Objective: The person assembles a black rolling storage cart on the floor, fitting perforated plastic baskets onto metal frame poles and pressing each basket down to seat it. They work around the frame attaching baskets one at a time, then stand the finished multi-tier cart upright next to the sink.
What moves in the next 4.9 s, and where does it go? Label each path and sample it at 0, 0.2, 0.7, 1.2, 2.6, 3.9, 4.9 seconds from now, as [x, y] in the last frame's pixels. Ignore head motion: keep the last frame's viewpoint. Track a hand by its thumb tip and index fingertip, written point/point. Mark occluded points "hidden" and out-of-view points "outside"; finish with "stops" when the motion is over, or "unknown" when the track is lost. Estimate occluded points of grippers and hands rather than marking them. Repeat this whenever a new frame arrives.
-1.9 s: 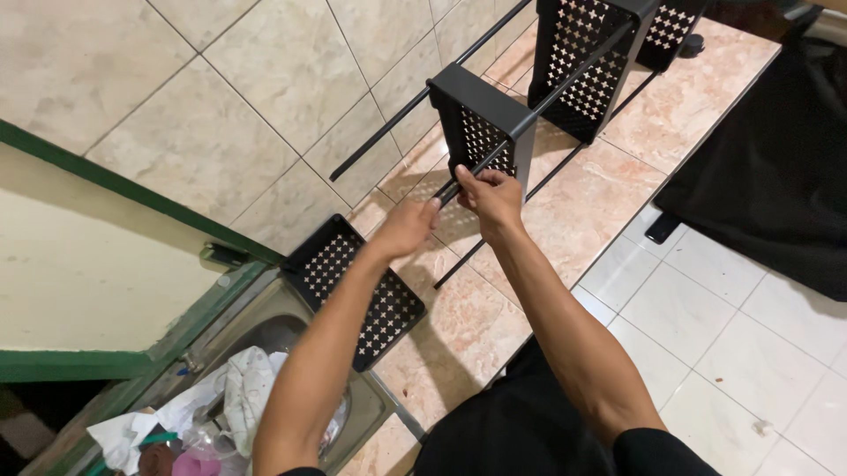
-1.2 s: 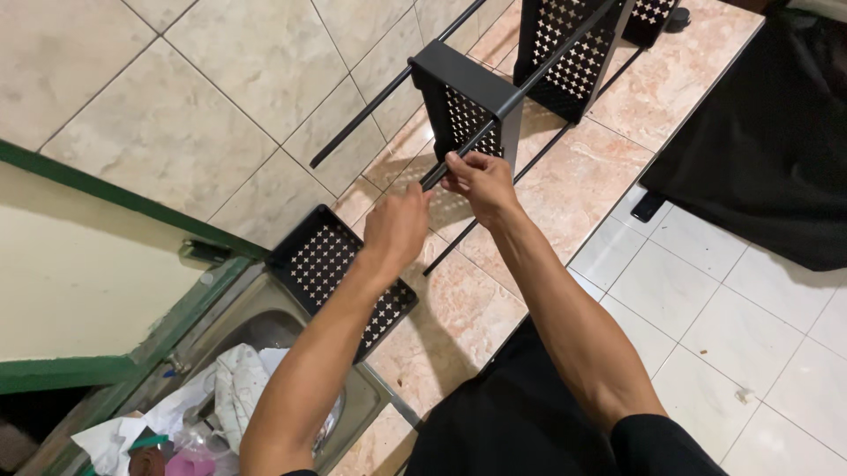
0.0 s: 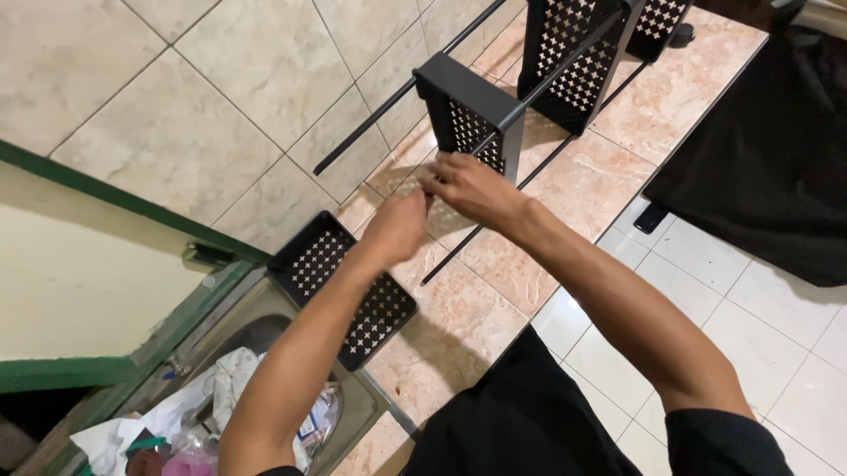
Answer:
left hand: [429, 204]/[423, 212] [424, 202]/[415, 203] [429, 188]/[419, 201] [417, 178]/[425, 204] [430, 178]/[424, 187] [430, 191]/[416, 197] [435, 178]/[429, 198]
right hand: [448, 187]/[420, 171] [445, 191]/[438, 181] [448, 187]/[430, 172] [445, 187]/[430, 173] [446, 180]/[430, 171] [451, 177]/[435, 163] [451, 170]/[437, 160]

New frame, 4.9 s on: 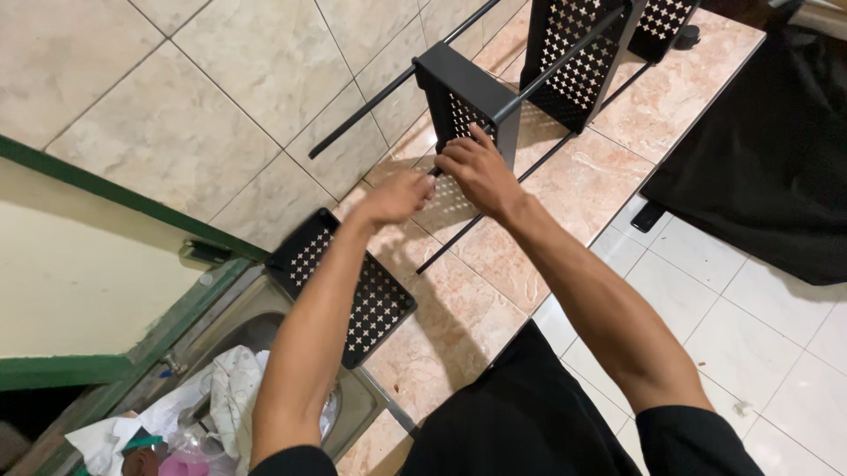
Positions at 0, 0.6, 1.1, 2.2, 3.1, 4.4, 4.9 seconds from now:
left hand: [434, 175]/[428, 196] [429, 172]/[440, 199] [446, 192]/[428, 201] [442, 167]/[435, 196] [449, 178]/[434, 188] [447, 179]/[431, 196] [449, 163]/[444, 191]
right hand: [450, 167]/[436, 157] [509, 104]/[543, 78] [512, 115]/[515, 96] [502, 105]/[508, 84] stops

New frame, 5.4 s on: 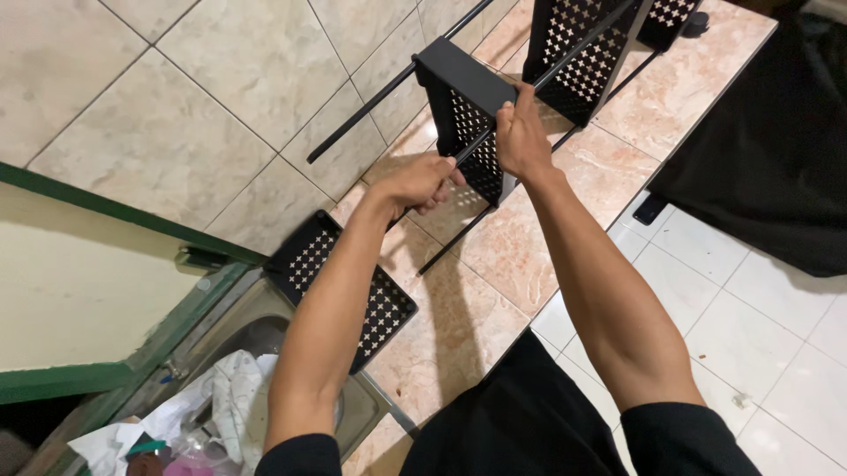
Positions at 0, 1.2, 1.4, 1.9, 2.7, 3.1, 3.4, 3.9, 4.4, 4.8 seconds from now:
left hand: [451, 159]/[454, 185] [459, 163]/[440, 178] [441, 167]/[435, 199] [434, 179]/[429, 197] [428, 187]/[413, 198] [421, 186]/[419, 199] [423, 201]/[416, 188] [435, 175]/[429, 197] [443, 180]/[423, 186] [448, 166]/[427, 149]
right hand: [509, 103]/[518, 84] [506, 103]/[514, 83] [509, 99]/[515, 80] [507, 121]/[497, 91] [448, 171]/[436, 158] [440, 178]/[427, 163] [467, 130]/[498, 86] [488, 109]/[505, 75] [486, 107]/[503, 70] [483, 118]/[500, 83]

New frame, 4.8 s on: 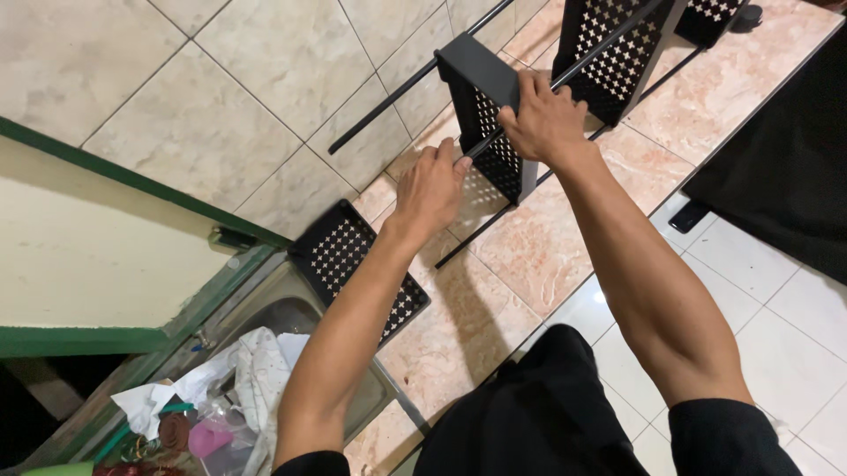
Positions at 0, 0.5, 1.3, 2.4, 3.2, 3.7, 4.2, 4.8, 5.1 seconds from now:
black multi-tier storage cart: [564, 69] [565, 72] [560, 70] [575, 98] [553, 117] [546, 113] [556, 115] stops
black metal pole: [449, 169] [413, 209] [397, 229] [461, 312] [484, 320] [487, 309] [486, 313] [510, 279] [509, 284]
left hand: [467, 161]/[449, 144] [470, 126]/[448, 106] [442, 129]/[418, 125] [502, 220]/[465, 214] [520, 257]/[502, 250] [524, 256]/[520, 257] [528, 280]/[526, 273] [483, 280]/[500, 303] [494, 278]/[491, 302]
right hand: [508, 114]/[527, 79] [486, 99]/[499, 87] [571, 31]/outside [607, 97]/[641, 24] [602, 139]/[641, 81] [599, 137]/[640, 85] [625, 148]/[668, 102] [540, 188]/[545, 181] [543, 185]/[551, 177]

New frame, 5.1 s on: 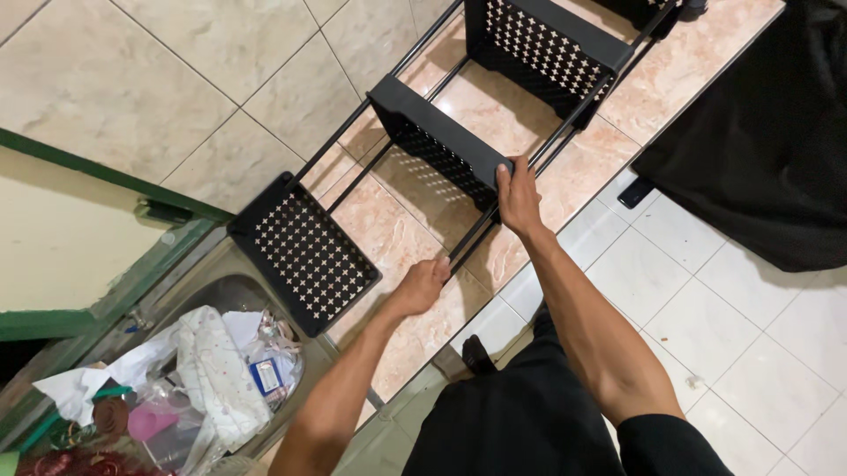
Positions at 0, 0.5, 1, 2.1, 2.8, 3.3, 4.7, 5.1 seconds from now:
black metal pole: [463, 259] [467, 251] [465, 255] [474, 243] [474, 235] [451, 261] hidden [429, 281]
left hand: [449, 253]/[446, 277] [456, 235]/[451, 263] [452, 233]/[465, 263] [467, 224]/[459, 244] [472, 206]/[465, 227] [472, 204]/[463, 240] [485, 195]/[463, 163] [462, 166]/[423, 145]
right hand: [499, 160]/[507, 152] [497, 157]/[505, 149] [496, 160]/[503, 152] [491, 159]/[502, 151] [487, 153]/[497, 145] [483, 153]/[494, 144] [508, 151]/[510, 118] [525, 110]/[532, 63]

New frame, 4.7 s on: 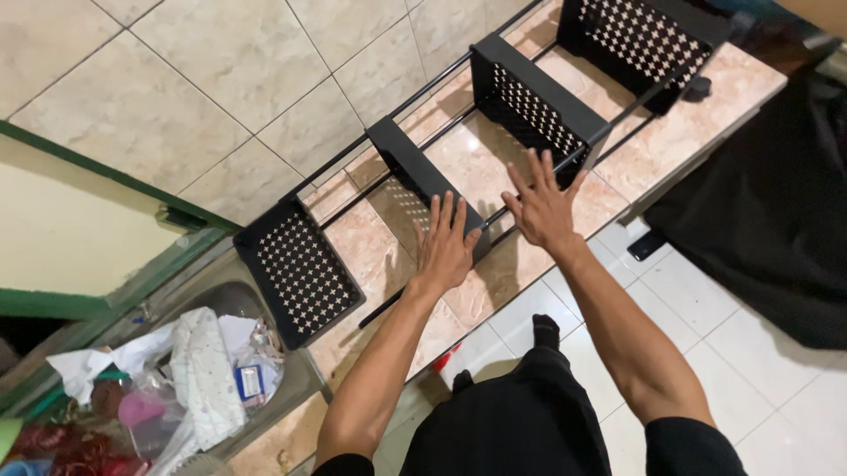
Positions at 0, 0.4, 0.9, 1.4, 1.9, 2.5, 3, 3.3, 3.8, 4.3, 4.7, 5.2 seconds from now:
black multi-tier storage cart: [510, 132] [511, 117] [506, 135] [504, 138] [505, 131] [513, 101] [514, 92] [522, 90] [530, 97] [541, 109] stops
black metal pole: hidden [413, 311] [402, 326] [394, 337] [389, 334] [396, 275] [389, 259] [387, 253] [382, 251] [383, 250] [386, 247] [394, 239]
left hand: [478, 232]/[461, 199] [460, 202]/[426, 179] [434, 200]/[396, 185] [402, 189]/[369, 198] [389, 190]/[390, 203] [403, 190]/[400, 193] [429, 215]/[424, 217] [449, 229]/[442, 230] [456, 237]/[450, 233] [465, 251]/[460, 250] [469, 255]/[467, 257] [382, 280]/[391, 274]
right hand: [503, 193]/[509, 162] [524, 156]/[535, 113] [518, 149]/[525, 100] [502, 132]/[521, 94] [509, 126]/[526, 97] [524, 104]/[547, 69] [535, 114]/[566, 75] [544, 122]/[580, 87] [552, 132]/[584, 97] [558, 147]/[586, 109] [561, 161]/[603, 126] [524, 190]/[538, 172]

